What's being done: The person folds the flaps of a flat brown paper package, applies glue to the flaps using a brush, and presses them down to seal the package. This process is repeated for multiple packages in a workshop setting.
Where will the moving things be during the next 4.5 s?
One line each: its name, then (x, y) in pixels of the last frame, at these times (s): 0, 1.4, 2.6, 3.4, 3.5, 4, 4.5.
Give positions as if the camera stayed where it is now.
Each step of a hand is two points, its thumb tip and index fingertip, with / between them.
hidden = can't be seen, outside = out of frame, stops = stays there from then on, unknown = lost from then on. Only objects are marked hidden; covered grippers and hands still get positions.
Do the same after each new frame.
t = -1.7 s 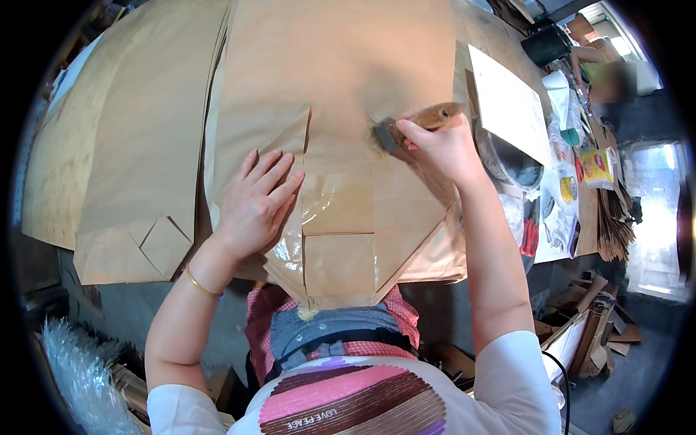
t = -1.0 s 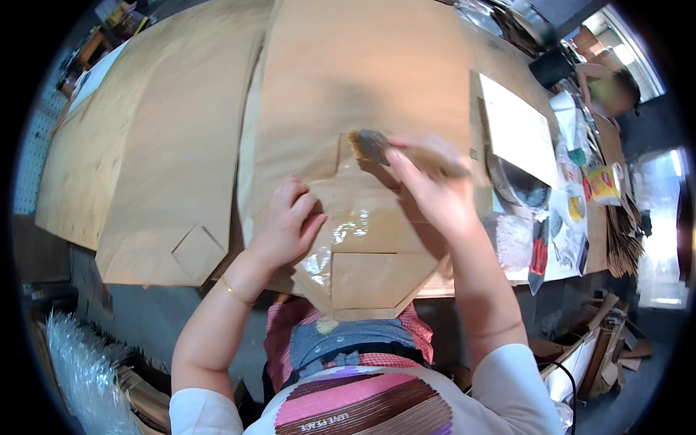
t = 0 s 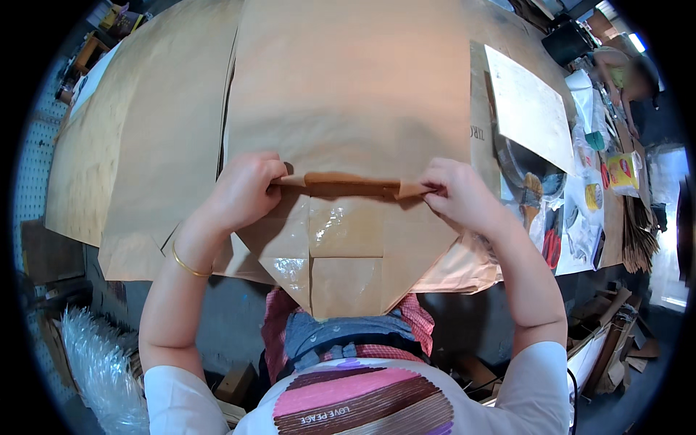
brown paper bag: (350, 120) (349, 145) (350, 132) (345, 106) (346, 70) (152, 155) (174, 135)
left hand: (272, 189)/(275, 181) (286, 251)/(283, 241) (336, 250)/(302, 180) (373, 234)/(378, 196) (340, 211)/(334, 193) (139, 245)/(137, 227) (183, 268)/(190, 236)
right hand: (430, 193)/(426, 185) (418, 252)/(427, 245) (361, 258)/(383, 201) (428, 220)/(462, 170) (411, 215)/(427, 167) (389, 198)/(385, 178) (421, 212)/(424, 181)

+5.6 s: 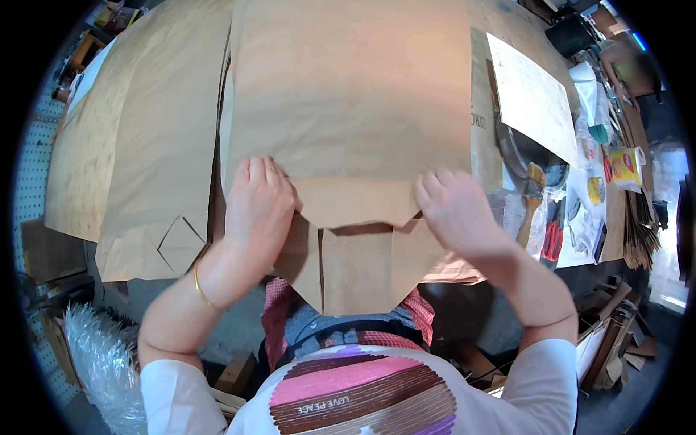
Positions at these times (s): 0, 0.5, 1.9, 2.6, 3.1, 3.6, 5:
wooden-handled glue brush: (531, 204) (531, 204) (531, 204) (531, 204) (531, 204) (531, 204) (569, 172)
brown paper bag: (350, 125) (356, 116) (354, 136) (341, 124) (351, 126) (340, 107) (373, 86)
left hand: (281, 206)/(285, 179) (292, 228)/(289, 164) (292, 170)/(301, 168) (340, 132)/(328, 126) (324, 234)/(324, 223) (280, 226)/(298, 200) (266, 270)/(271, 210)
right hand: (421, 216)/(415, 191) (405, 227)/(418, 176) (312, 190)/(321, 187) (375, 241)/(377, 227) (417, 230)/(401, 200) (427, 246)/(418, 234) (558, 165)/(555, 164)

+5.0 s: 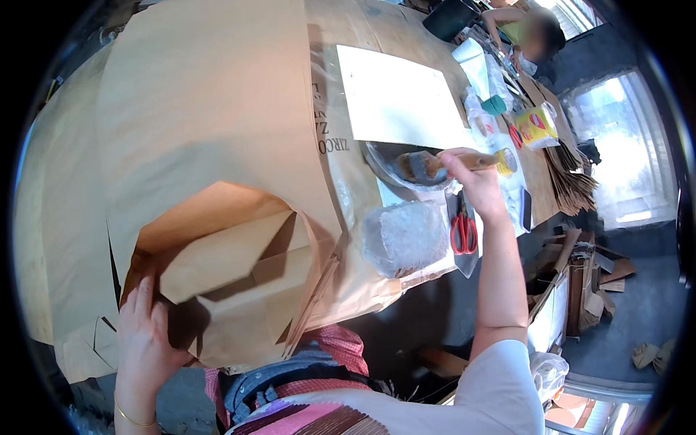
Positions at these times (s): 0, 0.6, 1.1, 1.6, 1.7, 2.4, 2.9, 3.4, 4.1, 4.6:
wooden-handled glue brush: (451, 163) (381, 258) (217, 305) (307, 294) (242, 304) (254, 295) (241, 292) (307, 181) (245, 205) (312, 339)
brown paper bag: (212, 152) (187, 186) (184, 202) (193, 195) (192, 193) (189, 194) (197, 201) (198, 190) (201, 203) (200, 204)
left hand: (178, 350)/(160, 297) (204, 336)/(156, 242) (204, 333)/(166, 246) (192, 328)/(171, 278) (193, 330)/(175, 292) (182, 285)/(176, 281) (186, 259)/(174, 261) (189, 264)/(191, 263) (207, 297)/(181, 262) (200, 287)/(180, 243)
right hand: (439, 159)/(437, 159) (436, 228)/(409, 234) (227, 282)/(226, 281) (322, 287)/(314, 272) (286, 305)/(263, 283) (276, 280)/(278, 267) (248, 281)/(251, 280) (346, 192)/(321, 168) (282, 196)/(254, 187) (318, 332)/(303, 317)

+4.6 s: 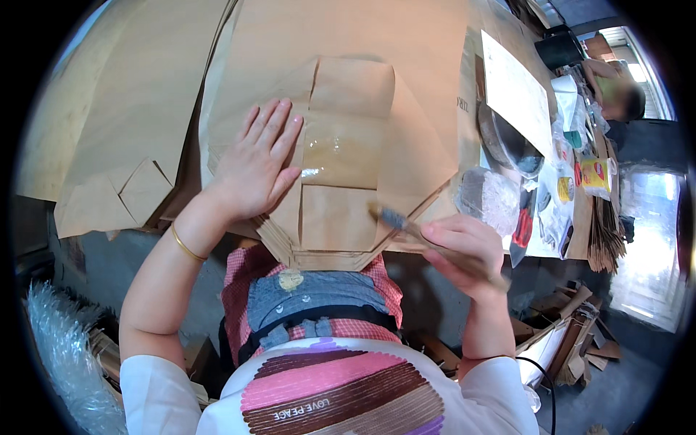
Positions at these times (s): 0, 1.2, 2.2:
wooden-handled glue brush: (433, 241) (350, 267) (445, 120)
brown paper bag: (339, 87) (340, 98) (348, 70)
left hand: (292, 167)/(296, 114) (295, 137)/(307, 115) (290, 146)/(301, 124)
right hand: (419, 246)/(417, 224) (362, 286)/(346, 271) (436, 123)/(436, 116)

